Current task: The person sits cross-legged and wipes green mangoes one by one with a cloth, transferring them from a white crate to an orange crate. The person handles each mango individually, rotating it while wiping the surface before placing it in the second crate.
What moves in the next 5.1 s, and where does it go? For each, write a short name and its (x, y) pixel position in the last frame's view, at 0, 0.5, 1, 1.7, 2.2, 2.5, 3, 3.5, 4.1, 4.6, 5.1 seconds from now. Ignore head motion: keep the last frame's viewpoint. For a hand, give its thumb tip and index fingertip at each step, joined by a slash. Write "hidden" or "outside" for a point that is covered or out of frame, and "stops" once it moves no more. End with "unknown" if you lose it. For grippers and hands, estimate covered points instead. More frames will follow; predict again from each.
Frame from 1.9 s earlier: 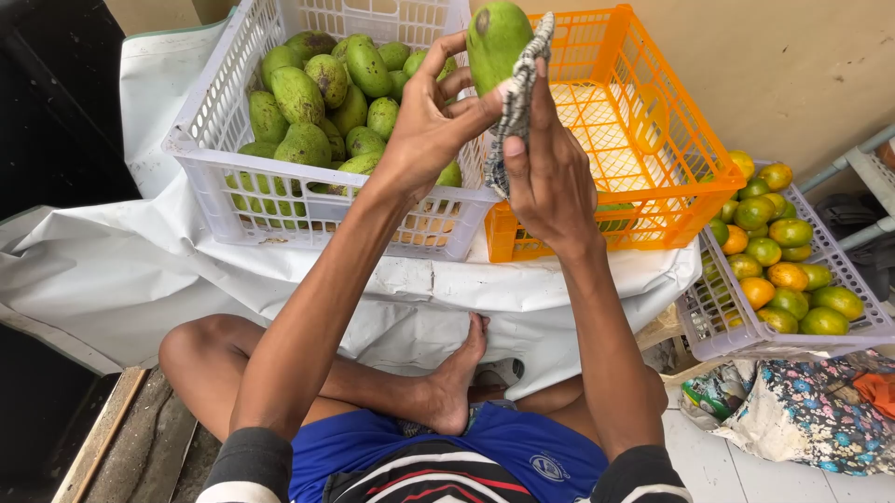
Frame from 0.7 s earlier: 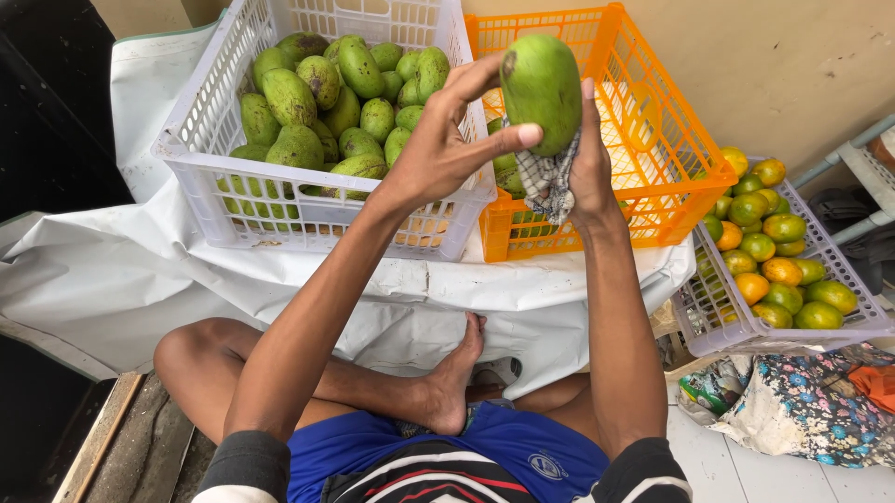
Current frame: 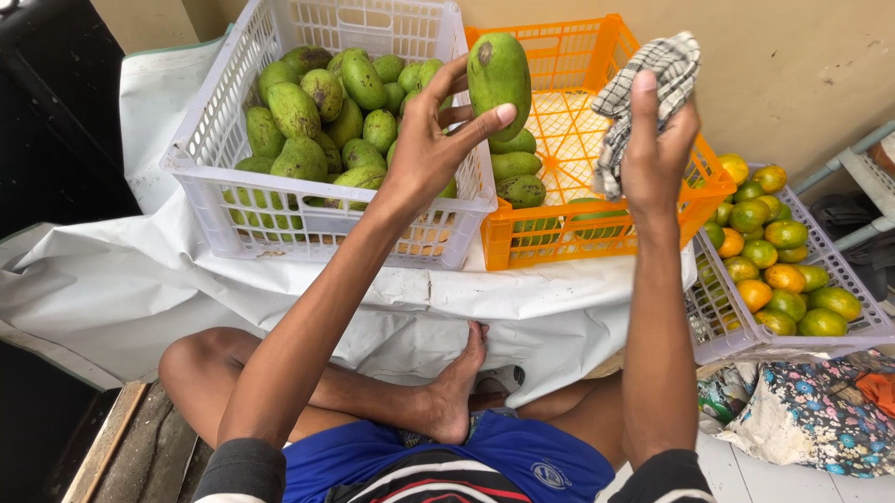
smooth green mango: (499, 85) (563, 90) (596, 155) (591, 185) stops
checkered cloth: (643, 101) (690, 99) (667, 103) (634, 105) (626, 109) (625, 107) (624, 108) (619, 102) (516, 117) (503, 100) (503, 108)
green mango with dark speckled end: (294, 110) (294, 110) (294, 110) (294, 110) (294, 110) (294, 110) (302, 94) (438, 32) (480, 102) (483, 129) (474, 104)
left hand: (509, 109)/(491, 53) (534, 122)/(521, 69) (574, 157)/(590, 140) (519, 118)/(542, 97) (334, 68)/(311, 65) (351, 111)/(274, 91) (341, 98)/(279, 64) (449, 36)/(429, 19) (501, 136)/(476, 87) (498, 170)/(492, 104) (494, 141)/(469, 75)
right hand: (646, 78)/(637, 74) (721, 71)/(698, 77) (688, 76)/(681, 76) (641, 89)/(646, 103) (627, 102)/(644, 109) (626, 100)/(641, 116) (625, 98)/(642, 115) (641, 99)/(658, 78) (528, 104)/(520, 115) (525, 124)/(522, 87) (519, 128)/(518, 84)

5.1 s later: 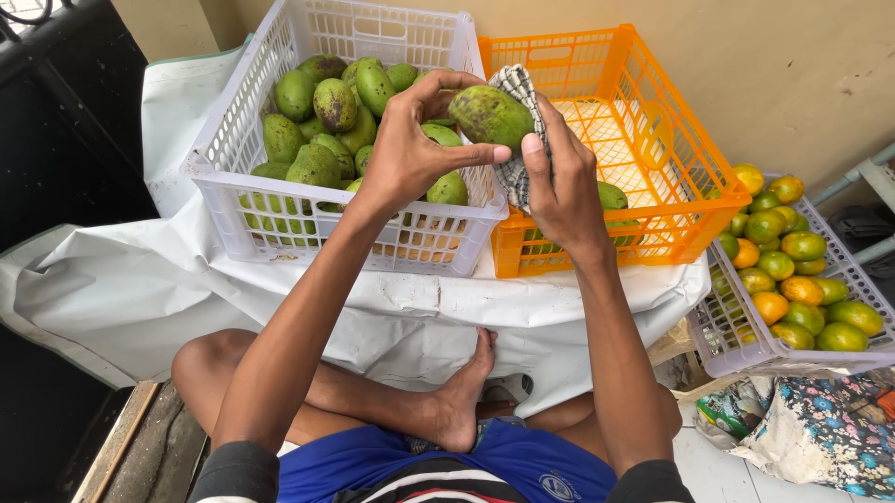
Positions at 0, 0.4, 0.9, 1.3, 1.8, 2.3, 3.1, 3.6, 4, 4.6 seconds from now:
checkered cloth: (517, 119) (507, 116) (502, 129) (527, 105) (503, 117) (528, 138) (547, 135) (551, 146) (560, 137) (518, 96)
green mango with dark speckled end: (491, 117) (474, 80) (476, 83) (508, 134) (476, 123) (498, 145) (501, 125) (493, 115) (517, 144) (509, 137)
left hand: (508, 151)/(484, 86) (486, 123)/(438, 52) (486, 119)/(466, 72) (503, 167)/(506, 100) (489, 142)/(477, 77) (508, 169)/(505, 108) (503, 147)/(501, 95) (497, 136)/(494, 80) (516, 169)/(529, 116) (513, 164)/(519, 106)
right hand: (533, 138)/(532, 94) (500, 171)/(512, 91) (481, 181)/(506, 93) (510, 165)/(544, 88) (468, 181)/(488, 96) (531, 125)/(527, 99) (551, 116)/(563, 72) (584, 115)/(580, 100) (564, 138)/(569, 116) (519, 155)/(543, 81)

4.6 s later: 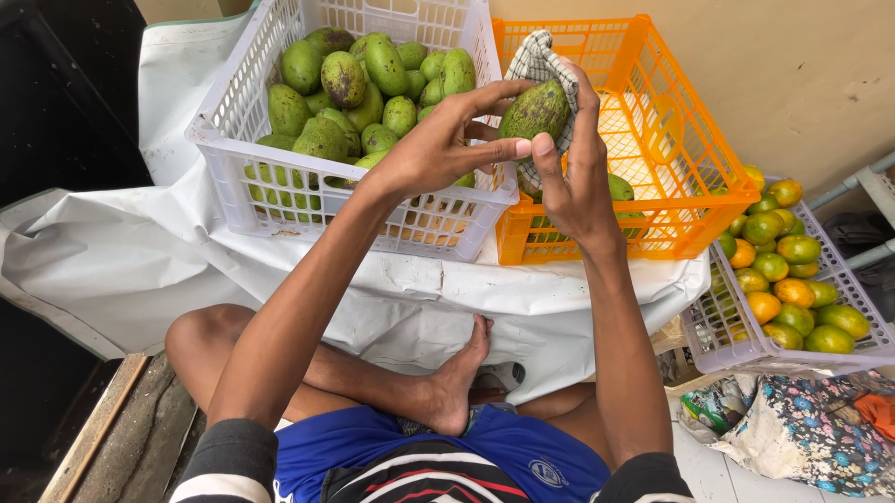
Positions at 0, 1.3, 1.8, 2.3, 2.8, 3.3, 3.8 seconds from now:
checkered cloth: (543, 77) (542, 85) (530, 93) (532, 106) (537, 108) (542, 127) (543, 143)
green mango with dark speckled end: (534, 117) (537, 135) (523, 147) (517, 116) (503, 89) (507, 90) (521, 112)
left hand: (531, 147)/(540, 88) (527, 166)/(540, 103) (529, 167)/(538, 97) (522, 149)/(526, 74) (520, 124)/(506, 62) (524, 122)/(500, 64) (533, 149)/(511, 92)
right hand: (540, 137)/(568, 63) (526, 162)/(562, 72) (496, 181)/(536, 84) (498, 176)/(536, 79) (500, 168)/(541, 76) (517, 152)/(560, 70) (567, 115)/(557, 86)

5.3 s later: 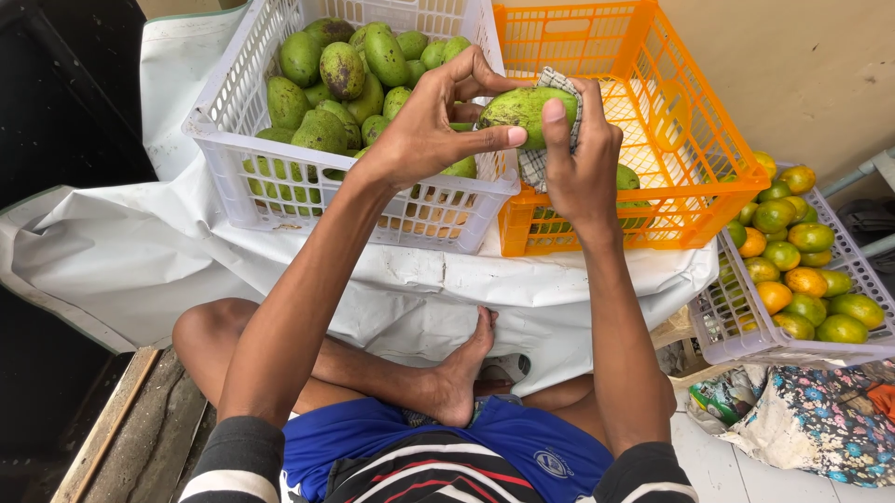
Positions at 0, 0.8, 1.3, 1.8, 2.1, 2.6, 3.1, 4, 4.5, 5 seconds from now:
checkered cloth: (548, 133) (549, 66) (560, 79) (561, 68) (528, 73) (552, 65) (544, 78) (551, 100) (553, 98) (550, 93)
green mango with dark speckled end: (527, 117) (504, 82) (534, 118) (523, 119) (488, 34) (527, 111) (530, 124) (522, 84) (527, 96) (529, 110)
left hand: (523, 136)/(493, 102) (511, 96)/(518, 52) (525, 146)/(529, 94) (524, 144)/(531, 78) (493, 79)/(466, 25) (526, 143)/(526, 69) (529, 164)/(538, 80) (524, 122)/(522, 45) (526, 132)/(524, 62) (522, 146)/(528, 72)
right hand: (554, 104)/(557, 94) (526, 138)/(539, 66) (539, 138)/(577, 66) (536, 137)/(560, 76) (491, 171)/(515, 73) (539, 146)/(555, 48) (534, 160)/(551, 66) (524, 151)/(574, 55) (529, 147)/(572, 55) (520, 143)/(566, 60)

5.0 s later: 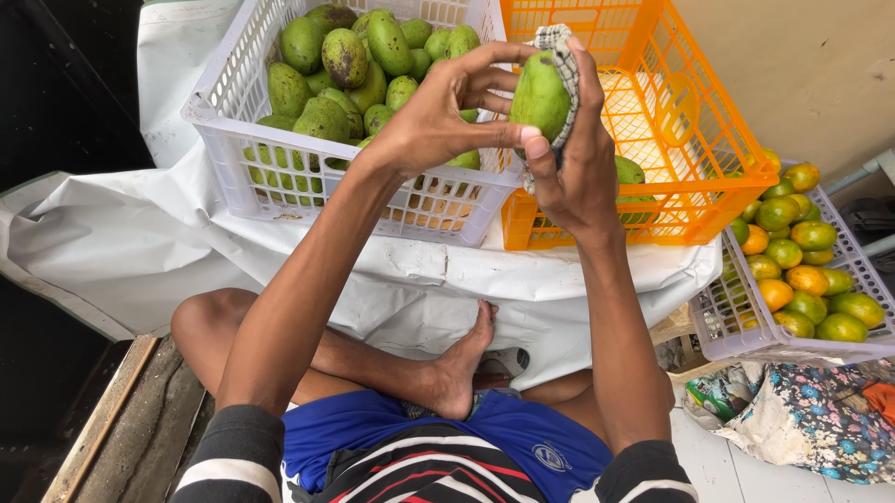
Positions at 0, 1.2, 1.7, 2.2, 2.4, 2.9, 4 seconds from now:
checkered cloth: (562, 84) (558, 89) (553, 96) (540, 104) (563, 97) (532, 98) (552, 83)
green mango with dark speckled end: (540, 101) (529, 83) (525, 120) (516, 50) (539, 103) (514, 48) (539, 117)
left hand: (532, 138)/(540, 61) (535, 127)/(531, 35) (522, 149)/(537, 76) (525, 89)/(496, 12) (533, 147)/(551, 54) (519, 74)/(504, 5) (538, 148)/(548, 60)
right hand: (530, 135)/(580, 49) (528, 147)/(580, 50) (542, 133)/(558, 59) (515, 149)/(558, 47) (529, 145)/(576, 52) (511, 160)/(541, 56) (526, 153)/(562, 64)

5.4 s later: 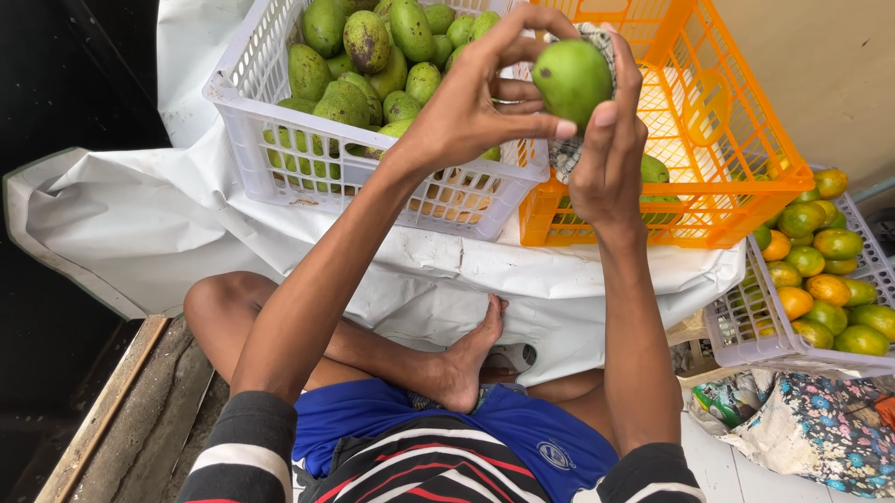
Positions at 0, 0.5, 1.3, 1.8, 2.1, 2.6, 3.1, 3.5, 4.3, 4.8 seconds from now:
checkered cloth: (585, 91) (584, 105) (602, 100) (617, 64) (574, 91) (570, 83) (581, 46) (587, 101) (574, 141) (564, 141)
green mango with dark speckled end: (572, 81) (560, 75) (576, 77) (583, 85) (558, 47) (576, 63) (587, 107) (589, 81) (603, 125) (596, 127)
left hand: (579, 132)/(571, 46) (575, 108)/(524, 61) (569, 102)/(570, 49) (577, 102)/(596, 44) (555, 50)/(552, 29) (563, 90)/(558, 35) (573, 132)/(578, 71) (578, 120)/(584, 48) (591, 163)/(614, 81) (593, 163)/(618, 87)
right hand: (611, 109)/(613, 35) (597, 103)/(605, 42) (676, 84)/(624, 39) (658, 71)/(665, 18) (610, 97)/(617, 34) (590, 96)/(605, 34) (625, 104)/(621, 46) (619, 98)/(617, 51) (605, 112)/(585, 95) (653, 65)/(594, 70)

